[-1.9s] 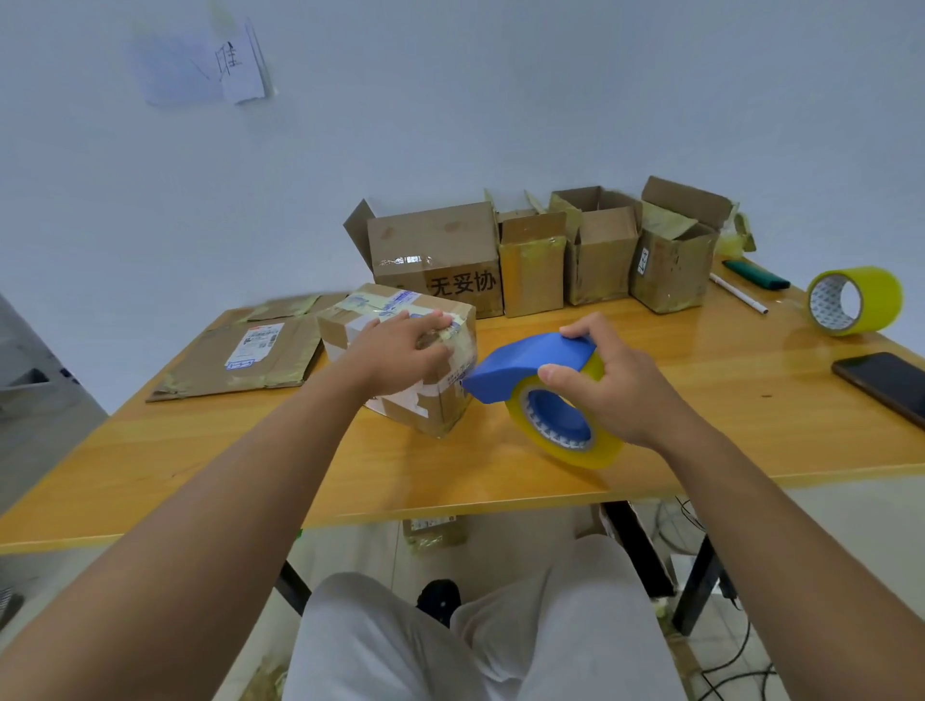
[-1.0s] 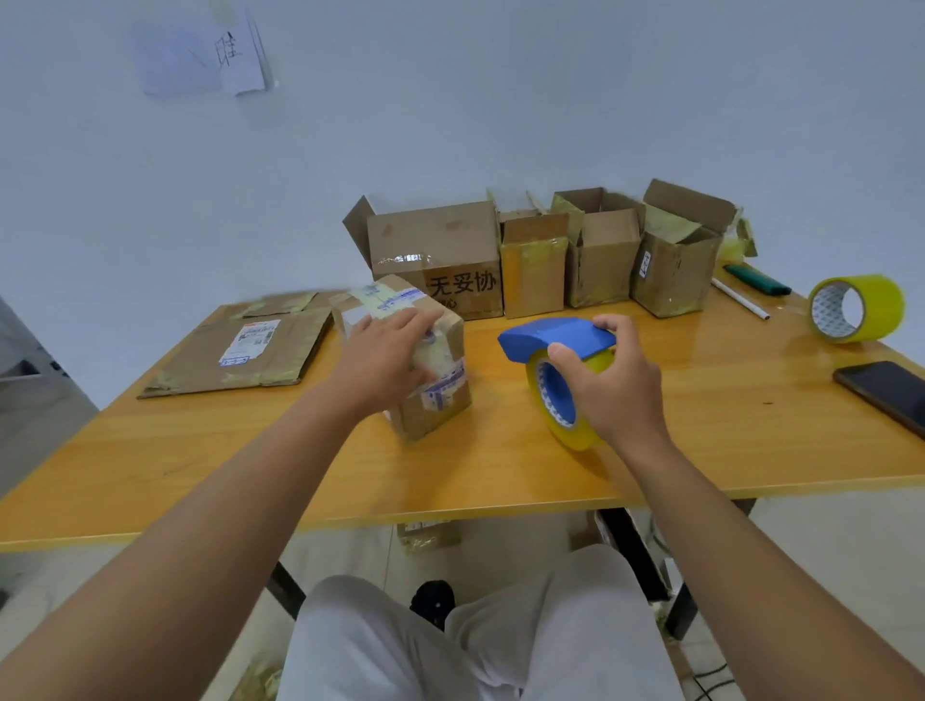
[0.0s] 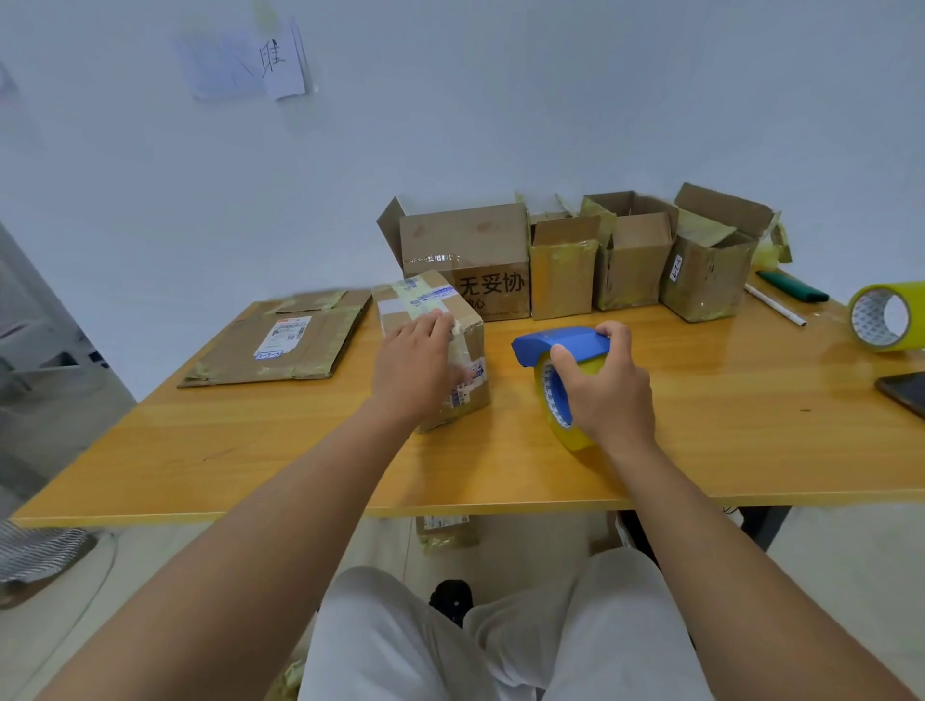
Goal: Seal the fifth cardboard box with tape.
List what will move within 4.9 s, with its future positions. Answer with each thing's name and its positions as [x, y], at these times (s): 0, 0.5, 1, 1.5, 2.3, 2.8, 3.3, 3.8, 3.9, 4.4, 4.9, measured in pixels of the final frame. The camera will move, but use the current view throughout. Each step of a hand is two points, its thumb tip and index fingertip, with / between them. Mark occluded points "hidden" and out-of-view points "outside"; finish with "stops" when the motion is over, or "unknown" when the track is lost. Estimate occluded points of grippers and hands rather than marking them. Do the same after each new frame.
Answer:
blue tape dispenser with yellow roll: [569, 383] [569, 382] [568, 382] [569, 383] [569, 382] [471, 247] [461, 266] [456, 268] [454, 270] [440, 271] [509, 273]
left hand: [473, 372]/[450, 321] [445, 332]/[450, 315] [444, 364]/[447, 319] [465, 376]/[448, 319] [452, 345]/[445, 318] [417, 320]/[426, 309] [367, 262]/[411, 289] [381, 270]/[390, 277] [387, 271]/[394, 278] [382, 299]/[395, 285] [373, 298]/[377, 304]
right hand: [559, 347]/[593, 333] [559, 347]/[593, 332] [561, 348]/[595, 331] [559, 348]/[593, 332] [569, 349]/[600, 329] [493, 194]/[511, 174] [491, 225]/[487, 210] [484, 228]/[480, 210] [480, 229]/[475, 209] [452, 227]/[448, 200] [519, 224]/[512, 203]

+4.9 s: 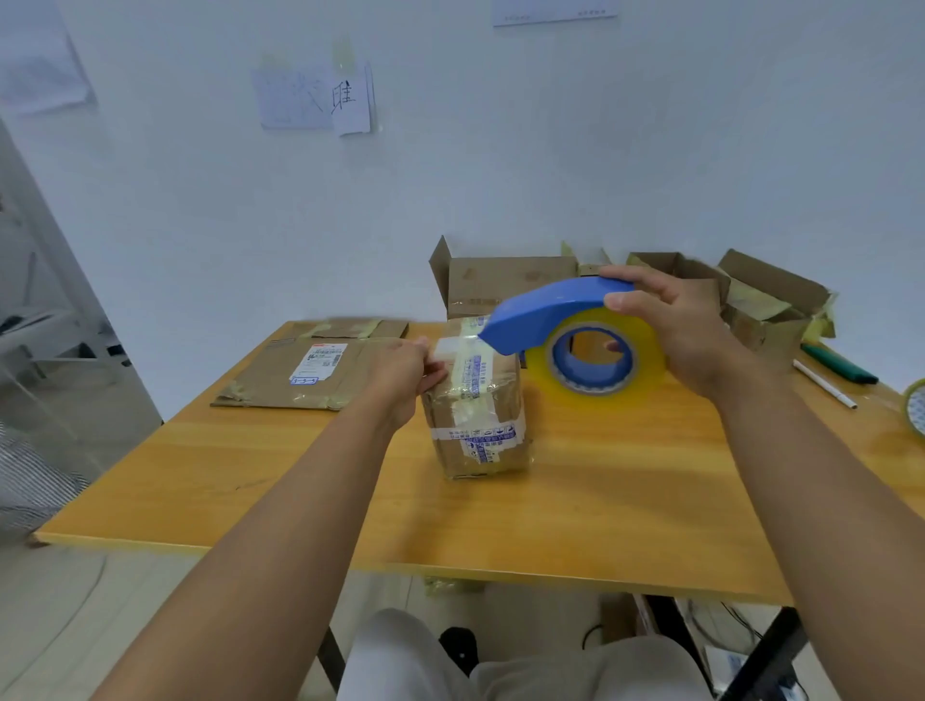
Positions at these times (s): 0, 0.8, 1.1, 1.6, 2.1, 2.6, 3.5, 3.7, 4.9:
small taped cardboard box: [476, 397] [476, 397] [476, 397] [476, 397] [481, 390] [490, 391] [508, 395] [501, 392] [492, 388]
blue tape dispenser with yellow roll: [584, 341] [591, 381] [598, 384] [599, 397] [573, 409] [581, 412] [626, 433] [643, 441] [614, 436]
left hand: [430, 344]/[433, 349] [428, 375]/[427, 384] [438, 381]/[438, 394] [426, 374]/[431, 385] [468, 410]/[457, 369] [511, 424]/[485, 376] [523, 374]/[498, 390] [534, 385]/[491, 385] [519, 417]/[485, 392]
right hand: [603, 296]/[591, 271] [614, 344]/[594, 314] [619, 346]/[596, 317] [630, 365]/[608, 335] [607, 383]/[599, 355] [614, 388]/[605, 357] [616, 394]/[598, 372] [627, 397]/[626, 382] [615, 413]/[638, 388]

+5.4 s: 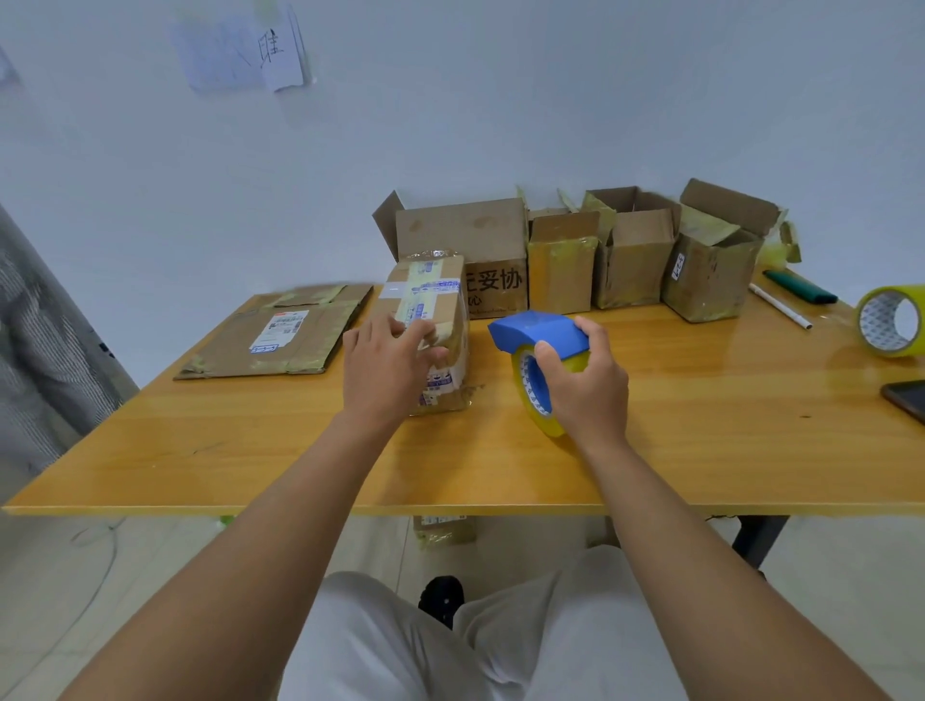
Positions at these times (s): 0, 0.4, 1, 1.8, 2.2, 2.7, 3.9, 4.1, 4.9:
small taped cardboard box: [421, 334] [420, 338] [422, 341] [421, 341] [424, 341] [418, 342] [407, 346] stops
left hand: [440, 348]/[424, 328] [441, 331]/[426, 322] [449, 324]/[430, 326] [423, 321]/[416, 322] [427, 338]/[420, 313] [427, 331]/[427, 322] [394, 350]/[411, 324] [409, 345]/[419, 323] [428, 325]/[425, 326]

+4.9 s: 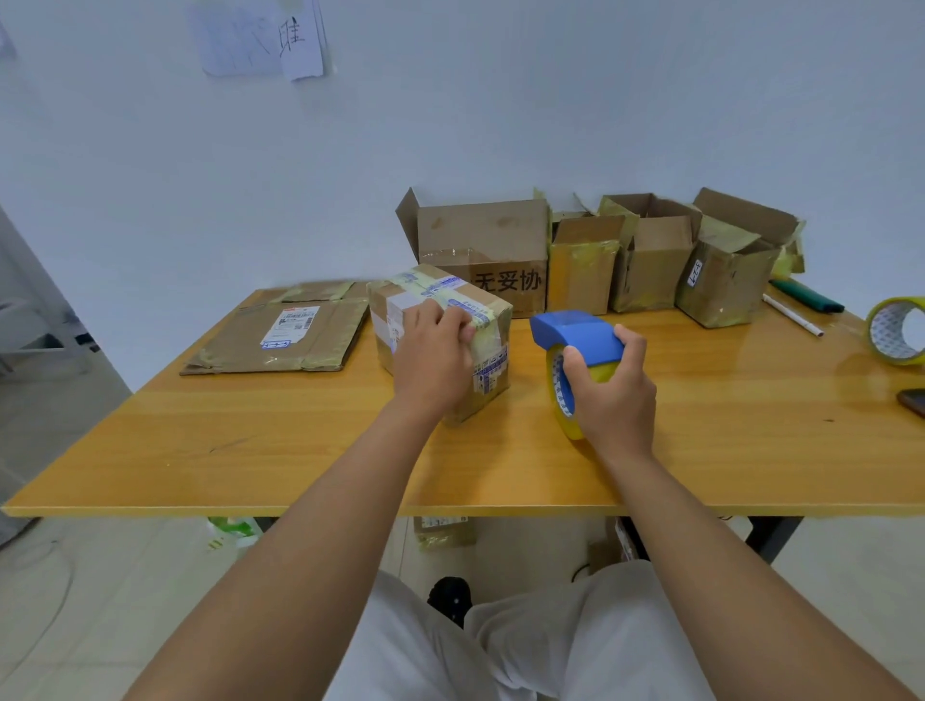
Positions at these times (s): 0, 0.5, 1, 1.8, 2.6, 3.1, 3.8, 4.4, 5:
small taped cardboard box: [441, 340] [441, 341] [440, 339] [446, 348] [426, 344] [426, 341] [447, 350] [450, 357] [442, 363]
blue tape dispenser with yellow roll: [581, 369] [582, 368] [582, 368] [583, 369] [581, 369] [583, 368] [582, 369] [571, 333] [451, 278]
left hand: [465, 322]/[460, 324] [474, 328]/[459, 327] [487, 317]/[464, 326] [478, 346]/[461, 323] [423, 349]/[413, 306] [512, 329]/[474, 320] [452, 354]/[450, 319] [457, 348]/[454, 326] [393, 302]/[425, 314]
right hand: [573, 348]/[614, 330] [573, 349]/[614, 330] [574, 349]/[615, 329] [574, 353]/[618, 333] [575, 352]/[616, 333] [576, 355]/[618, 333] [577, 355]/[618, 334] [571, 306]/[601, 278] [473, 253]/[482, 214]

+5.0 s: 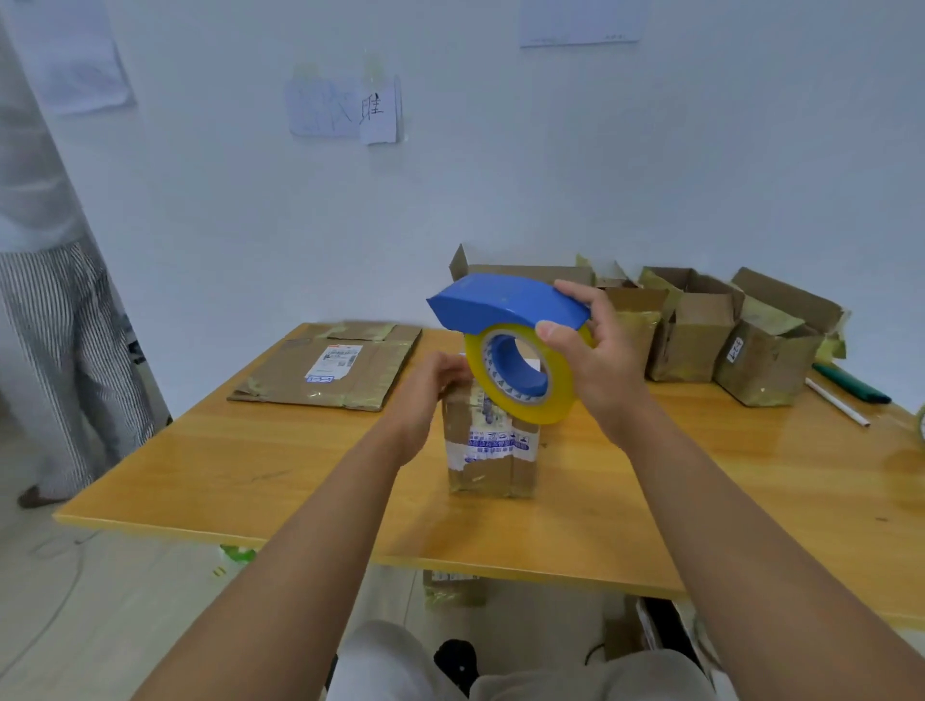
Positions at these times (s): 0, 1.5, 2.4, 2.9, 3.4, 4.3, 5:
blue tape dispenser with yellow roll: [516, 344] [554, 359] [604, 396] [591, 385] [599, 394] stops
left hand: [450, 357]/[480, 371] [466, 356]/[468, 349] [445, 368]/[450, 382] [430, 379]/[427, 386] [436, 405]/[441, 406] [478, 415]/[469, 394] [480, 419]/[476, 406]
right hand: [542, 325]/[549, 287] [565, 320]/[567, 284] [623, 363]/[606, 322] [594, 355]/[576, 312] [604, 355]/[584, 321] [591, 355]/[586, 326] [606, 360]/[590, 329]

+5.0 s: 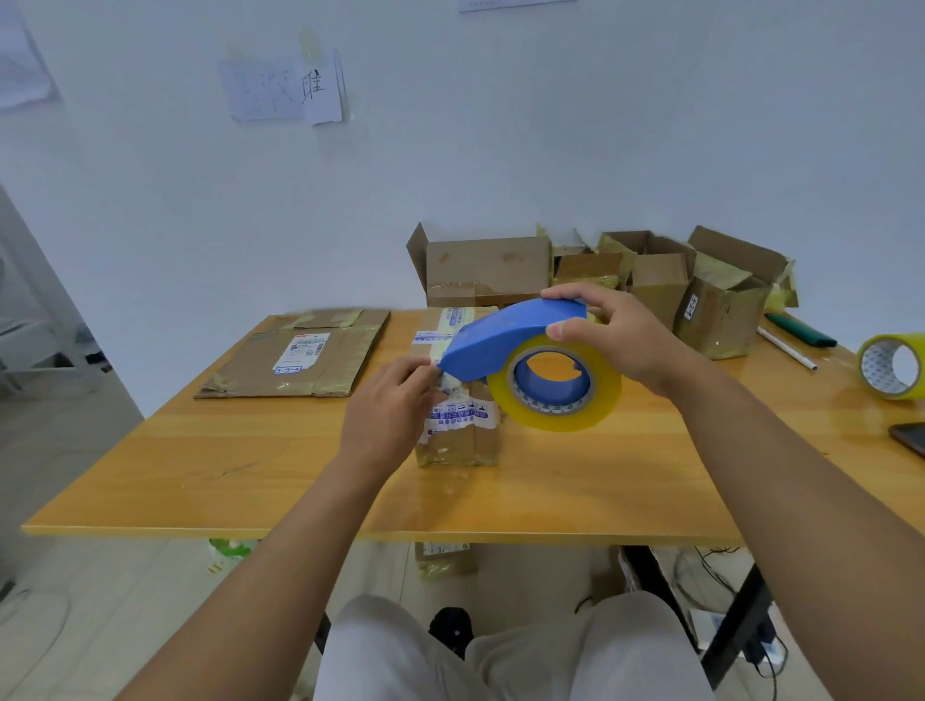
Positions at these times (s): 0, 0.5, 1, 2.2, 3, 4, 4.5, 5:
blue tape dispenser with yellow roll: [543, 363] [586, 398] [592, 400] [566, 397] [575, 403] stops
left hand: [439, 394]/[434, 382] [432, 403]/[445, 356] [483, 398]/[457, 366] [460, 407]/[464, 357] [487, 371]/[467, 365] [457, 387]/[466, 352] [457, 400]/[466, 352] [470, 390]/[465, 360]
right hand: [548, 324]/[535, 296] [593, 372]/[581, 337] [609, 377]/[592, 337] [534, 364]/[546, 346] [571, 379]/[601, 356] [573, 382]/[605, 357] stops

